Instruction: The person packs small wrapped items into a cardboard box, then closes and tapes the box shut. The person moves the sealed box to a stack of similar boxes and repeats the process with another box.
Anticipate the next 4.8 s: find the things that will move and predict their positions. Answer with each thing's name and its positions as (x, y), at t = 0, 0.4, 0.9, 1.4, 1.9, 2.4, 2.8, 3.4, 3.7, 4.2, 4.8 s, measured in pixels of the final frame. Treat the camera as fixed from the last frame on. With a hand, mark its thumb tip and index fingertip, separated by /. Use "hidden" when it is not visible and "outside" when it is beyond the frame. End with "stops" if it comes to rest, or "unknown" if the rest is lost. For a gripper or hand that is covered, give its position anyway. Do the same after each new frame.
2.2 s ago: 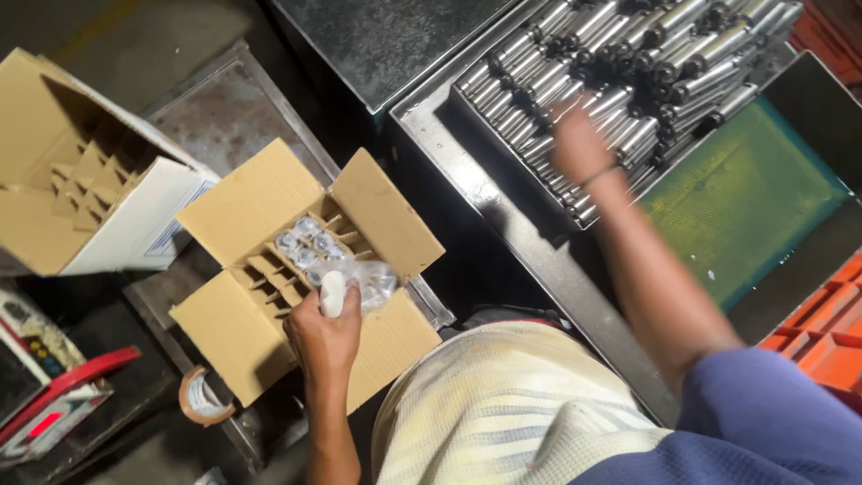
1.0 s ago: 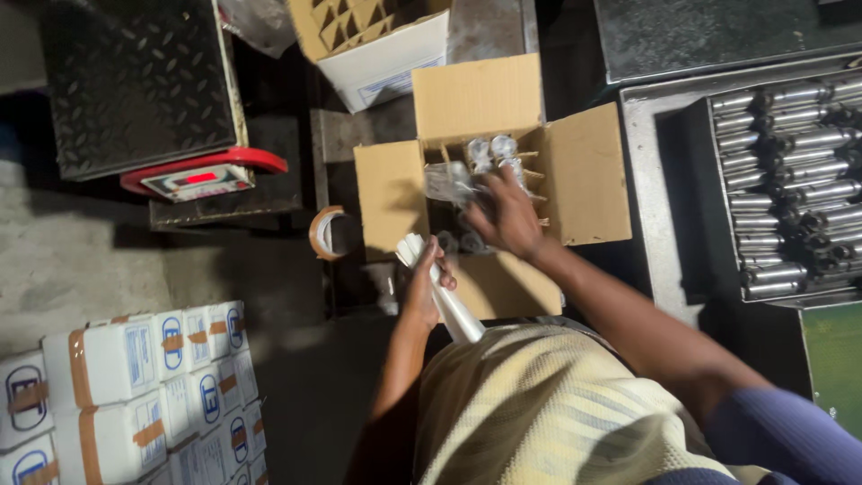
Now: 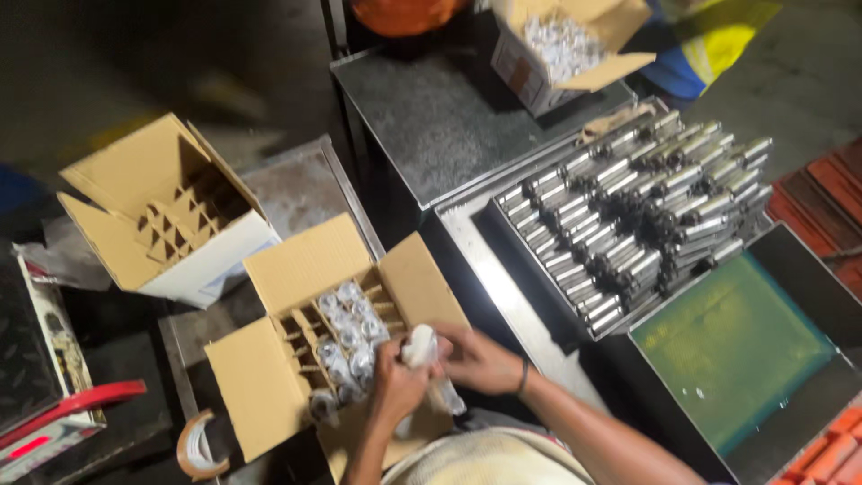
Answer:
white bundle of plastic bags: (420, 348) (388, 349) (394, 360) (417, 377) (323, 469) (330, 439) (383, 340) (383, 360) (388, 359) (401, 382) (330, 462)
clear plastic bag: (443, 387) (419, 340) (432, 343) (394, 351) (321, 382) hidden hidden hidden hidden hidden hidden
shiny metal cylinder: hidden (639, 265) (640, 262) (393, 349) (321, 386) hidden hidden hidden hidden hidden hidden
clear plastic bag: hidden hidden hidden hidden hidden hidden (435, 372) (415, 349) (426, 340) (407, 342) (321, 317)
shiny metal cylinder: hidden hidden hidden hidden hidden hidden hidden hidden (587, 236) (411, 336) (325, 317)
left hand: (430, 356)/(409, 338) (407, 352)/(391, 339) (415, 353)/(404, 352) (417, 372)/(418, 359) (296, 428)/(306, 441) (314, 411)/(315, 396) (403, 351)/(398, 352) (404, 356)/(390, 358) (408, 349)/(394, 348) (417, 353)/(422, 354) (319, 416)/(325, 426)
right hand: (434, 370)/(417, 337) (596, 291)/(609, 265) (623, 260)/(665, 265) (438, 364)/(426, 335) (330, 391)/(313, 376) (340, 385)/(335, 366) (431, 360)/(432, 332) (575, 252)/(595, 228) (582, 237)/(600, 227) (425, 340)/(415, 325) (314, 315)/(318, 305)

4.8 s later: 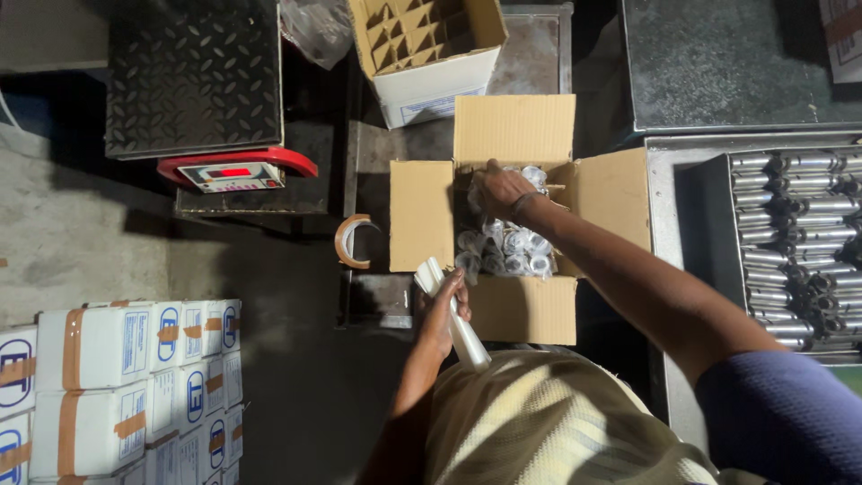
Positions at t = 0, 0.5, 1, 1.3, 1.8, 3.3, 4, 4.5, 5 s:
white bundle of plastic bags: (451, 314) (446, 306) (524, 243) (524, 241) (549, 261) (494, 297) (520, 250) (533, 253) (439, 294)
clear plastic bag: hidden hidden (563, 286) (556, 251) (592, 255) hidden hidden hidden hidden
clear plastic bag: hidden hidden hidden hidden hidden (528, 264) (553, 247) (568, 241) (470, 221)
shiny metal cylinder: hidden hidden hidden hidden hidden hidden (796, 219) (631, 272) (483, 232)
left hand: (460, 273)/(457, 284) (455, 277)/(463, 273) (543, 263)/(531, 269) (551, 255)/(529, 248) (576, 262)/(558, 249) (491, 265)/(495, 256) (545, 257)/(522, 251) (558, 257)/(548, 252) (432, 247)/(438, 264)
right hand: (478, 187)/(483, 180) (486, 206)/(480, 184) (578, 279)/(586, 251) (668, 256)/(698, 220) (731, 240)/(742, 257) (545, 237)/(545, 247) (783, 215)/(819, 197) (661, 272)/(634, 289) (483, 221)/(470, 220)

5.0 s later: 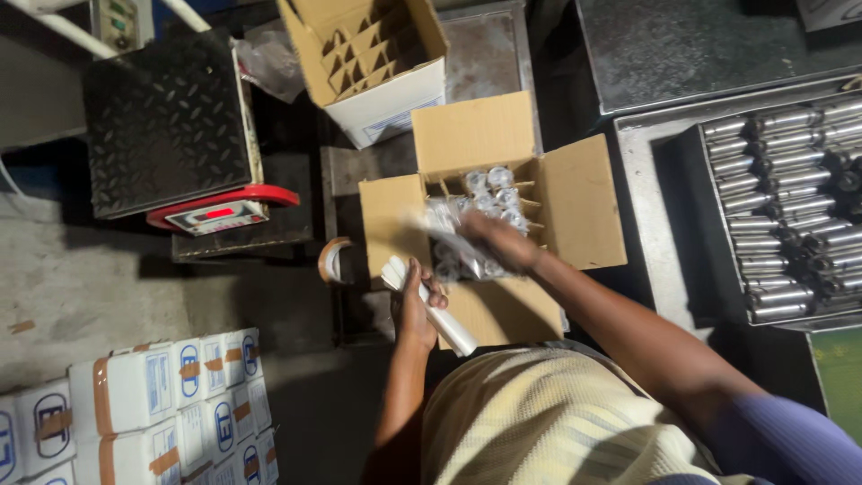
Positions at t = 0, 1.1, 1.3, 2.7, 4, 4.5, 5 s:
white bundle of plastic bags: (428, 306) (511, 239) (526, 251) (504, 249) (483, 275) (411, 323) (420, 323)
clear plastic bag: hidden (551, 282) (571, 263) (550, 253) (451, 245) (443, 197) (432, 190)
shiny metal cylinder: hidden hidden hidden (726, 205) (468, 244) (459, 201) (432, 190)
left hand: (415, 261)/(424, 277) (523, 255)/(517, 250) (542, 265)/(530, 266) (532, 247)/(515, 239) (483, 273)/(480, 253) (417, 286)/(416, 292) (414, 291)/(424, 284)
right hand: (462, 228)/(451, 228) (553, 268)/(555, 246) (589, 267)/(595, 229) (713, 213)/(738, 229) (499, 260)/(494, 243) (476, 220)/(482, 199) (423, 202)/(426, 184)

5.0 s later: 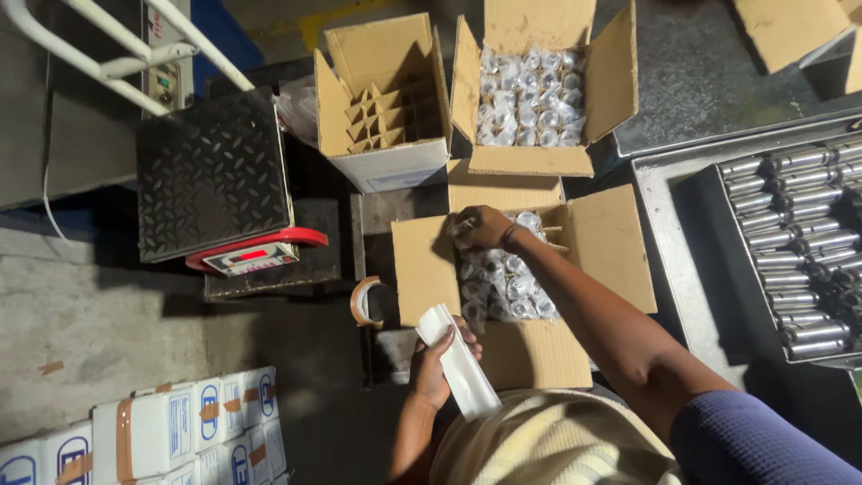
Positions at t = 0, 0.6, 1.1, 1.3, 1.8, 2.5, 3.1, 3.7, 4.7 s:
white bundle of plastic bags: (458, 361) (467, 334) (530, 332) (500, 297) (517, 313) (571, 325) (455, 364) (495, 339) (555, 305)
clear plastic bag: hidden hidden (574, 341) (534, 300) (551, 292) (519, 298) (484, 232) hidden hidden
shiny metal cylinder: hidden hidden hidden hidden (793, 187) (542, 297) (486, 232) hidden hidden
clear plastic bag: hidden hidden hidden hidden hidden hidden hidden (520, 296) (573, 289)
left hand: (451, 328)/(460, 321) (450, 312)/(459, 300) (562, 311)/(556, 313) (522, 301)/(507, 301) (532, 306)/(518, 309) (565, 317)/(560, 307) (458, 323)/(456, 328) (488, 303)/(492, 294) (577, 303)/(558, 307)
right hand: (454, 240)/(456, 223) (483, 321)/(482, 304) (578, 326)/(567, 289) (666, 272)/(691, 236) (779, 220)/(791, 194) (586, 323)/(576, 290) (481, 234)/(478, 222) (531, 293)/(530, 296) (810, 269)/(827, 270)

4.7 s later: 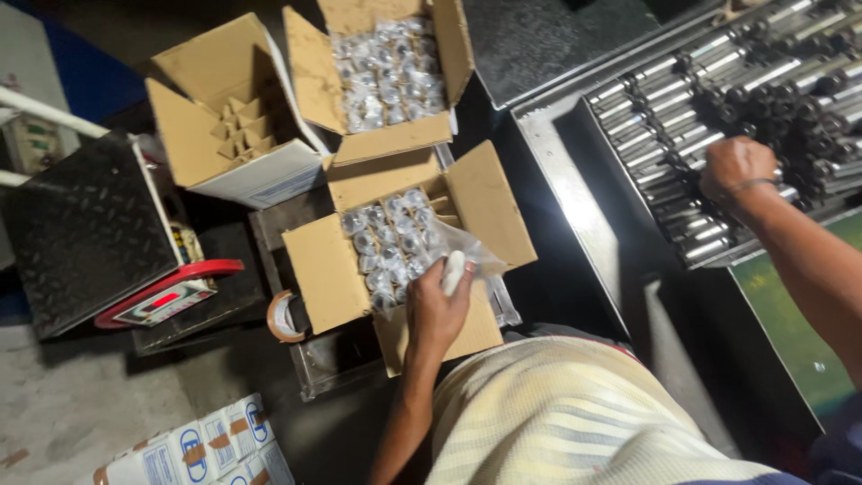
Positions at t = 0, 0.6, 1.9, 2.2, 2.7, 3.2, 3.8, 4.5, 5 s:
white bundle of plastic bags: (453, 272) (489, 284) (432, 297) (456, 306) (441, 275) (498, 293) (412, 329) (432, 259) (414, 267)
clear plastic bag: (466, 252) (441, 264) hidden hidden hidden hidden hidden hidden hidden
shiny metal cylinder: (714, 182) (462, 257) hidden hidden hidden hidden hidden hidden hidden
clear plastic bag: hidden hidden (484, 275) (499, 298) (480, 262) (452, 272) (469, 238) hidden hidden
shiny metal cylinder: hidden hidden hidden hidden (712, 215) (472, 268) (471, 241) hidden hidden
clear plastic bag: hidden hidden hidden hidden hidden hidden hidden (471, 277) (453, 261)
left hand: (471, 264)/(458, 272) (501, 278)/(494, 270) (432, 266)/(439, 259) (489, 286)/(484, 278) (466, 272)/(453, 277) (496, 286)/(497, 282) (408, 291)/(415, 293) (453, 270)/(458, 272) (439, 264)/(421, 267)
right hand: (703, 171)/(717, 168) (506, 278)/(493, 249) (472, 249)/(465, 250) (503, 289)/(491, 248) (706, 247)/(710, 240) (504, 289)/(491, 264) (482, 251)/(464, 229) (522, 251)/(520, 236) (709, 210)/(727, 190)

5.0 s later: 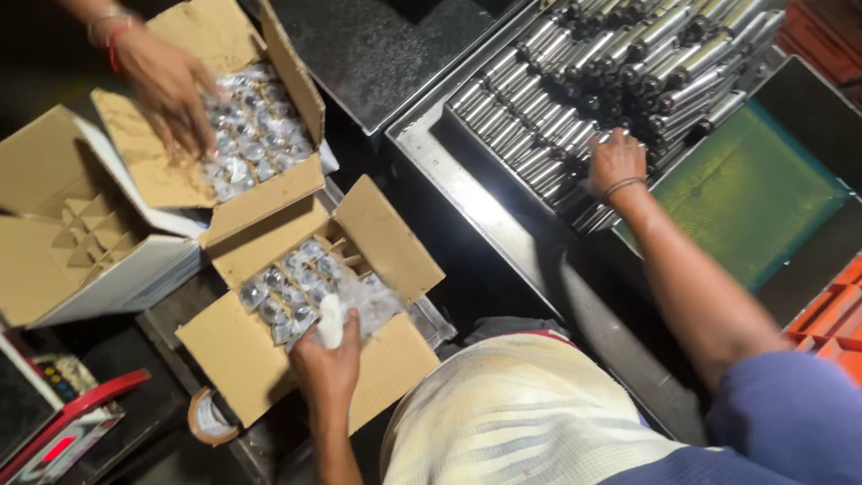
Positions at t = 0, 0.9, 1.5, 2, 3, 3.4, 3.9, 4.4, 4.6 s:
white bundle of plastic bags: (330, 321) (372, 317) (365, 347) (355, 372) (346, 310) (363, 305) (396, 306) (350, 367) (347, 375)
clear plastic bag: (369, 300) (405, 295) (408, 315) (372, 246) hidden hidden hidden hidden hidden
shiny metal cylinder: hidden (576, 167) (407, 307) (376, 248) hidden hidden hidden hidden hidden
clear plastic bag: hidden hidden hidden hidden (374, 299) (398, 282) (407, 296) (345, 241) (360, 234)
shiny metal cylinder: hidden hidden hidden hidden hidden (618, 169) (411, 282) (351, 235) (363, 234)
left hand: (354, 309)/(339, 316) (389, 309)/(379, 310) (354, 307)/(365, 319) (345, 354)/(356, 338) (368, 314)/(351, 319) (381, 297)/(372, 292) (414, 299)/(419, 313) (345, 329)/(347, 336) (334, 355)/(345, 340)
right hand: (589, 174)/(598, 152) (572, 164)/(597, 154) (404, 316)/(399, 312) (378, 255)/(372, 248) (566, 179)/(603, 149) (590, 164)/(622, 176) (411, 293)/(394, 276) (369, 253)/(364, 247) (358, 235)/(348, 227)

